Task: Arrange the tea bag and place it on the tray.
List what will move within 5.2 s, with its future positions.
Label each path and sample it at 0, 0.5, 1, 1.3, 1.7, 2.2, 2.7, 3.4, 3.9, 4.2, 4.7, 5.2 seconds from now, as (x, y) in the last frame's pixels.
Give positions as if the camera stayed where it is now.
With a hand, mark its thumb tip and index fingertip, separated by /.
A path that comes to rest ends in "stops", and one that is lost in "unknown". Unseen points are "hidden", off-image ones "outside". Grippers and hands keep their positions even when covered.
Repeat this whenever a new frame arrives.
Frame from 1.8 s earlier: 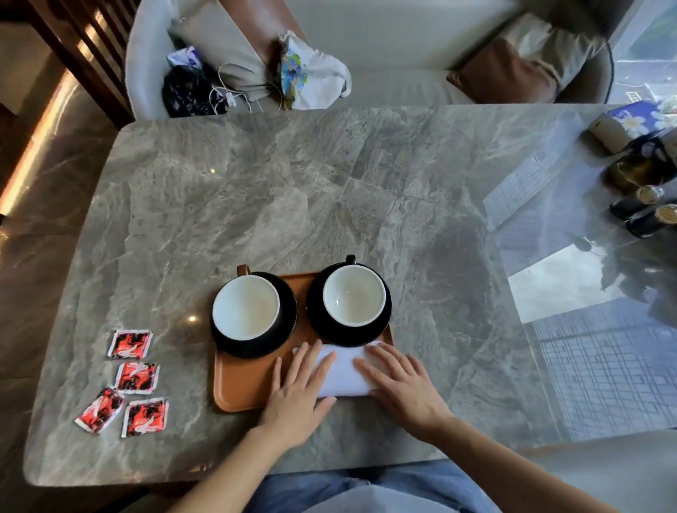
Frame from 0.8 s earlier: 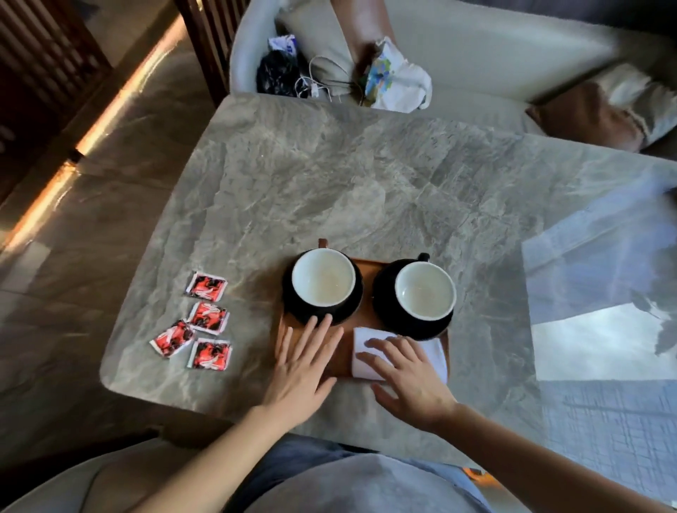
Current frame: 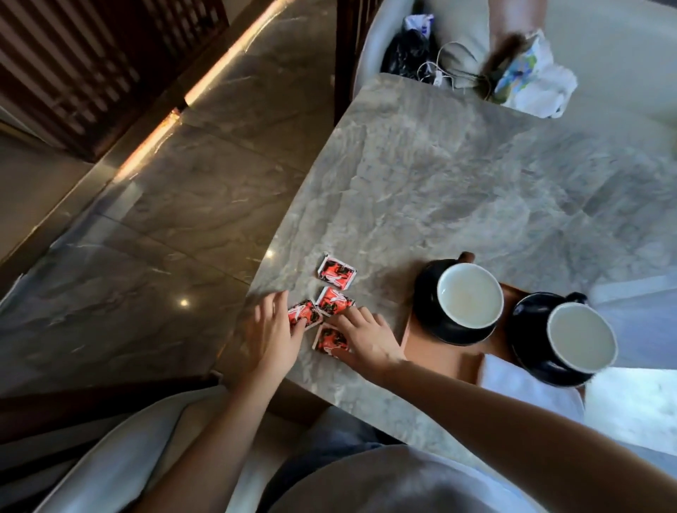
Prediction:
red tea bag packet: (303, 314) (306, 325) (337, 323) hidden hidden hidden hidden hidden hidden hidden hidden hidden
red tea bag packet: (331, 341) (347, 341) (348, 323) (338, 335) (328, 339) (316, 331) (293, 338) (314, 340) hidden hidden hidden hidden
red tea bag packet: (334, 303) (334, 303) (334, 303) (334, 303) (334, 303) (334, 303) (339, 312) (335, 299) (327, 342) (321, 339) (314, 331) (304, 323)
left hand: (303, 318)/(286, 290) (309, 331)/(307, 327) (332, 325)/(339, 309) (325, 314)/(341, 316) (330, 326)/(336, 317) (318, 319)/(324, 315) (296, 326)/(298, 319) (302, 323)/(325, 320) (332, 346)/(338, 325) (326, 341)/(332, 322) (319, 330)/(329, 313) (307, 322)/(318, 305)
right hand: (332, 349)/(329, 317) (348, 346)/(350, 331) (355, 322)/(360, 318) (342, 331)/(354, 322) (330, 341)/(337, 327) (331, 326)/(330, 330) (339, 322)/(340, 290) (344, 296)/(343, 284) (319, 324)/(312, 319) (321, 355)/(308, 309) (314, 348)/(315, 294) (322, 336)/(321, 316)

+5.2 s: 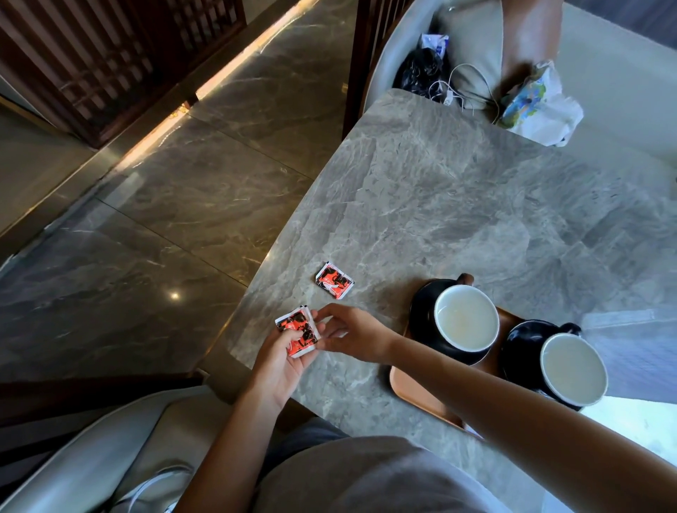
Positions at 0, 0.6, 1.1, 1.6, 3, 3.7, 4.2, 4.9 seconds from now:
red tea bag packet: (333, 280) (331, 293) (345, 328) (341, 347) (418, 381) (430, 382) (433, 384) (423, 388)
left hand: (302, 331)/(314, 315) (294, 332)/(297, 313) (286, 323)/(308, 316) (330, 333)/(352, 325) (403, 368)/(422, 358) (412, 369)/(421, 370) (416, 372)/(421, 375) (409, 396)/(417, 356)
right hand: (315, 347)/(315, 326) (335, 306)/(329, 280) (348, 330)/(343, 325) (347, 336)/(349, 332) (405, 407)/(426, 327) (411, 391)/(413, 343) (413, 394)/(428, 363) (424, 395)/(422, 363)

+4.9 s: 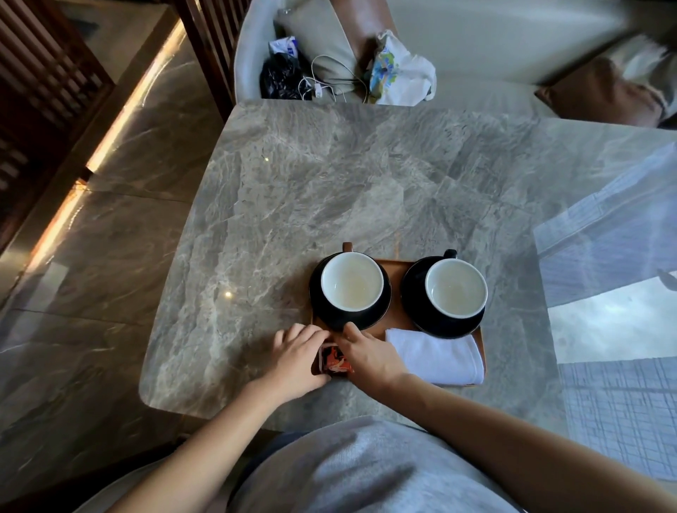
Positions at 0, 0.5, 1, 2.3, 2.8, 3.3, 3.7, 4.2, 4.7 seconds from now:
left hand: (330, 372)/(330, 333) (328, 369)/(331, 331) (333, 367)/(334, 336) (331, 282)/(334, 282) (328, 279)/(333, 277) (406, 273)/(400, 257) (430, 289)/(418, 280) (429, 289)/(411, 275) (405, 381)/(415, 350)
right hand: (346, 365)/(336, 337) (349, 364)/(350, 346) (348, 355)/(342, 351) (371, 274)/(371, 271) (371, 291)/(371, 274) (470, 262)/(477, 242) (470, 302)/(464, 277) (467, 284)/(468, 270) (461, 365)/(470, 352)

